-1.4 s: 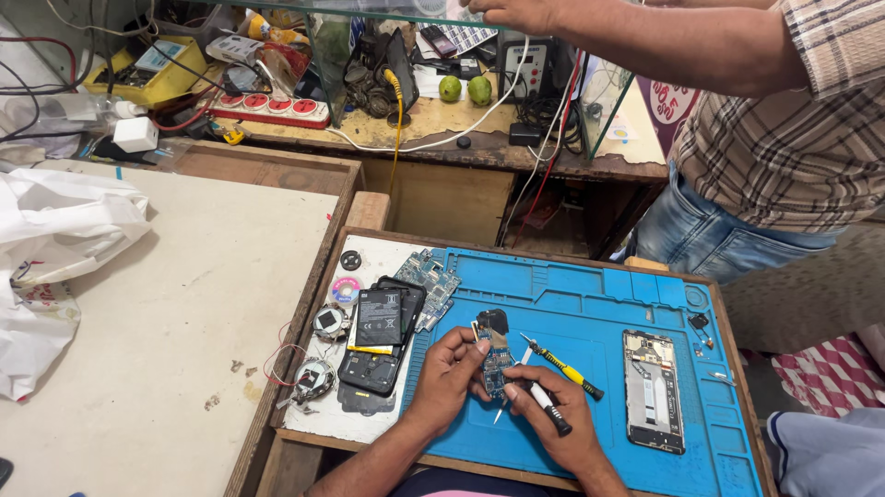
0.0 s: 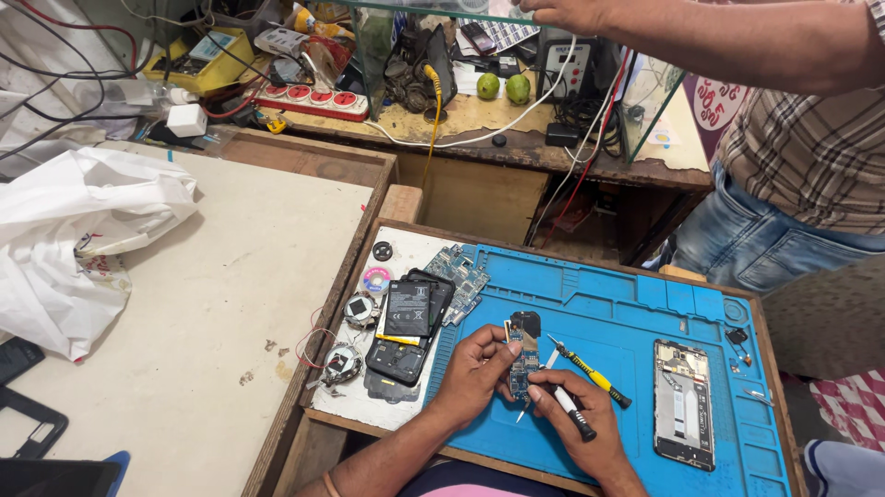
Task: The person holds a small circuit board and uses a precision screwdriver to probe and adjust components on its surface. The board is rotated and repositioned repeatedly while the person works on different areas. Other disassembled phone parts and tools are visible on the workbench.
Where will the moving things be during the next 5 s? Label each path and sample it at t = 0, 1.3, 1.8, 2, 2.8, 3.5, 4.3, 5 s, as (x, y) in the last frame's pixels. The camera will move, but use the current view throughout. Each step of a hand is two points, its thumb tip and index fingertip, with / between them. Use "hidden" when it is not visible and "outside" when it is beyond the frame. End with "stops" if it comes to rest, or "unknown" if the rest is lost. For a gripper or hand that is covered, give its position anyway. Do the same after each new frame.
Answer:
small blue phone circuit board with black end: (524, 356) (533, 362) (540, 372) (541, 375) (537, 380) (533, 370) (541, 375) (538, 378)
white and black precision screwdriver: (566, 400) (581, 397) (596, 391) (598, 391) (596, 388) (583, 383) (583, 395) (579, 396)
left hand: (516, 344)/(521, 347) (523, 353)/(535, 345) (532, 364)/(540, 335) (530, 366)/(543, 336) (529, 372)/(532, 365) (521, 360)/(526, 356) (534, 369)/(538, 370) (529, 367)/(538, 360)
right hand: (535, 395)/(531, 380) (550, 386)/(550, 373) (562, 378)/(565, 370) (563, 378)/(567, 372) (559, 380)/(573, 368) (547, 382)/(555, 360) (551, 383)/(548, 376) (549, 384)/(545, 377)

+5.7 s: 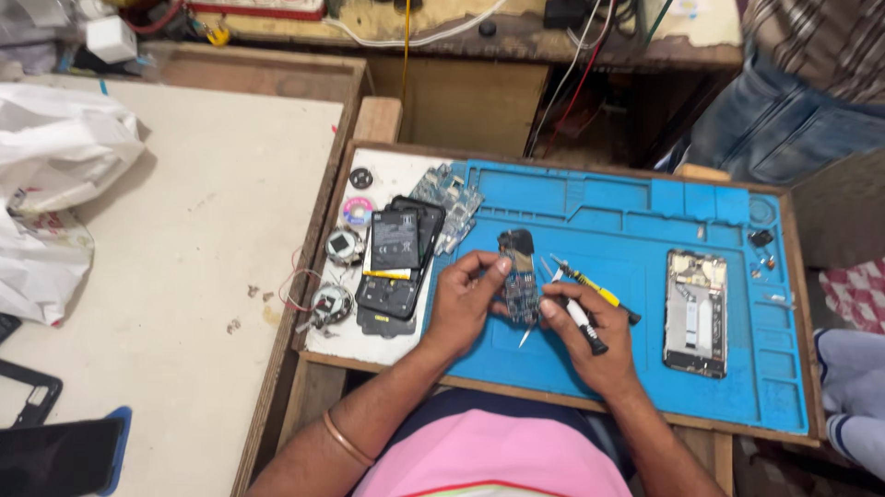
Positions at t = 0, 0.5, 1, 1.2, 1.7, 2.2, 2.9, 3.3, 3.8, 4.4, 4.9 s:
small blue phone circuit board with black end: (519, 279) (521, 279) (525, 281) (527, 283) (528, 286) (539, 304) (541, 309) (539, 312) (536, 309) (528, 281) (532, 288)
white and black precision screwdriver: (578, 315) (571, 315) (575, 312) (579, 313) (578, 314) (593, 304) (595, 308) (592, 313) (584, 315) stops
left hand: (505, 266)/(512, 269) (508, 268)/(518, 265) (512, 271)/(521, 266) (514, 276)/(522, 269) (516, 277)/(524, 272) (532, 296)/(537, 288) (535, 299)/(539, 294) (536, 304)/(540, 293) (535, 301)/(539, 292) (514, 278)/(522, 274) (520, 286)/(528, 277)
right hand: (546, 308)/(545, 291) (540, 308)/(540, 290) (543, 307)/(545, 282) (545, 304)/(545, 285) (545, 304)/(547, 284) (559, 294)/(565, 278) (561, 296)/(561, 283) (559, 300)/(559, 286) (552, 303)/(547, 292) stops

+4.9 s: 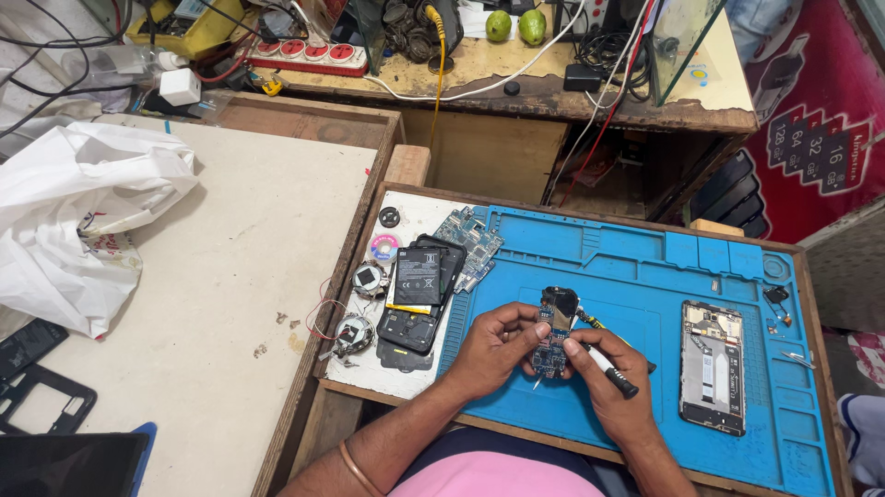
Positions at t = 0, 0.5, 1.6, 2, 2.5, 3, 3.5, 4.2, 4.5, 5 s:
small blue phone circuit board with black end: (553, 331) (556, 333) (530, 297) stops
white and black precision screwdriver: (602, 360) (602, 359) (611, 371) (591, 374) (592, 377) (597, 375) (599, 373) (590, 380) (592, 378) (598, 374)
left hand: (541, 328)/(550, 320) (544, 331)/(550, 327) (519, 302)/(526, 297) stops
right hand: (570, 347)/(563, 340) (571, 345)/(564, 340) (589, 352)/(577, 332) (566, 356)/(564, 332) (565, 361)/(559, 337) (571, 359)/(562, 337) (574, 356)/(567, 334) (562, 364)/(552, 346) (564, 363)/(554, 344) (572, 356)/(564, 339)

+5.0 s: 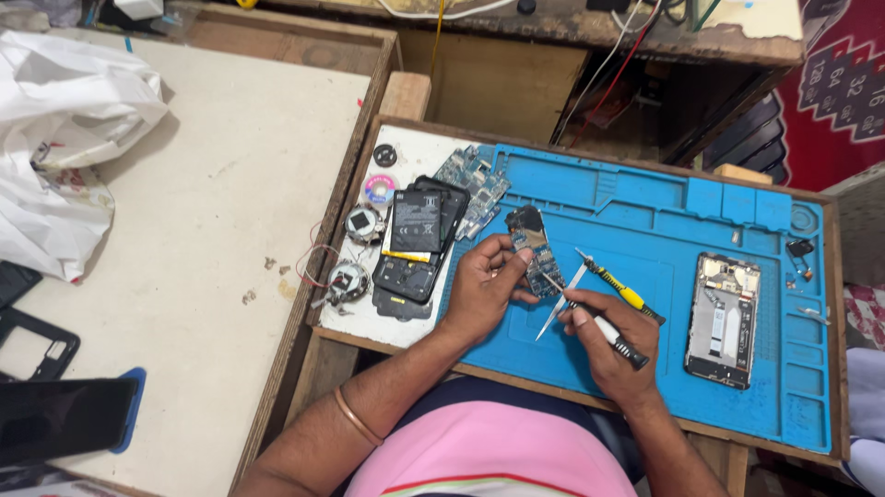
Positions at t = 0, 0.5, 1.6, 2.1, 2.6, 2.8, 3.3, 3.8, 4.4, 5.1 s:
white and black precision screwdriver: (606, 330) (598, 331) (598, 331) (616, 331) (601, 334) (599, 337) (588, 336) (591, 339) (600, 332) (587, 342)
right hand: (579, 311)/(571, 293) (567, 317)/(560, 297) (567, 315)/(563, 297) (584, 309)/(578, 296) (575, 315)/(572, 297) (573, 315)/(571, 297) (566, 319)/(563, 298) (567, 320)/(565, 299) (573, 313)/(572, 291) (558, 325)/(556, 304)

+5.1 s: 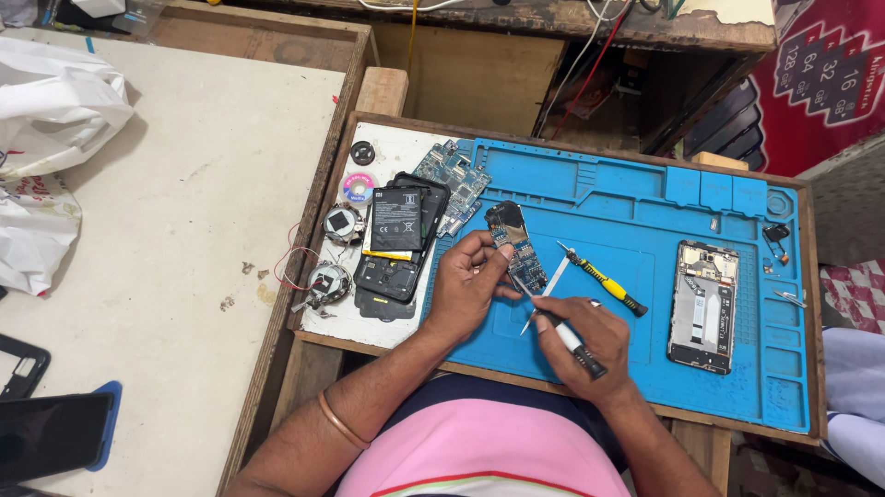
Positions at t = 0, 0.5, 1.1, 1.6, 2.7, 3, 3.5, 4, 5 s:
small blue phone circuit board with black end: (516, 248) (526, 257) (533, 286) (539, 305) (537, 304) (536, 305) (535, 310) (541, 306) (543, 305)
white and black precision screwdriver: (568, 337) (604, 298) (599, 297) (601, 300) (600, 302) (593, 302) (596, 302) (601, 302) (604, 301)
left hand: (509, 251)/(514, 247) (517, 258)/(528, 249) (524, 279)/(536, 275) (543, 293)/(553, 285) (539, 291)/(546, 283) (540, 292)/(547, 283) (540, 296)/(547, 291) (542, 304)/(547, 291) (540, 302)/(536, 301)
right hand: (540, 321)/(537, 300) (580, 286)/(581, 266) (574, 285)/(562, 271) (574, 280)/(566, 272) (570, 287)/(566, 281) (566, 291)/(555, 290) (567, 290)/(561, 282) (573, 289)/(567, 281) (578, 286)/(572, 277)

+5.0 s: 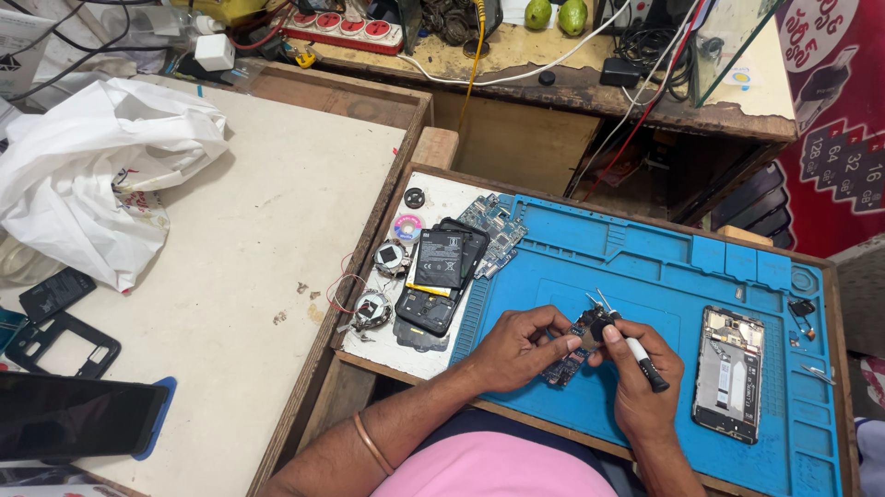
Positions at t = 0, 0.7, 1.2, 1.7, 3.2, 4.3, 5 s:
small blue phone circuit board with black end: (577, 347) (576, 344) (568, 337) stops
white and black precision screwdriver: (636, 349) (635, 347) (620, 350) stops
left hand: (575, 342)/(570, 342) (574, 341)/(568, 342) (566, 327)/(564, 328) (562, 322)/(565, 322) (563, 321)/(564, 322) (566, 323)/(567, 322) (569, 327)/(570, 321)
right hand: (611, 332)/(605, 324) (610, 332)/(602, 323) (595, 338)/(588, 324) (587, 341)/(580, 326) stops

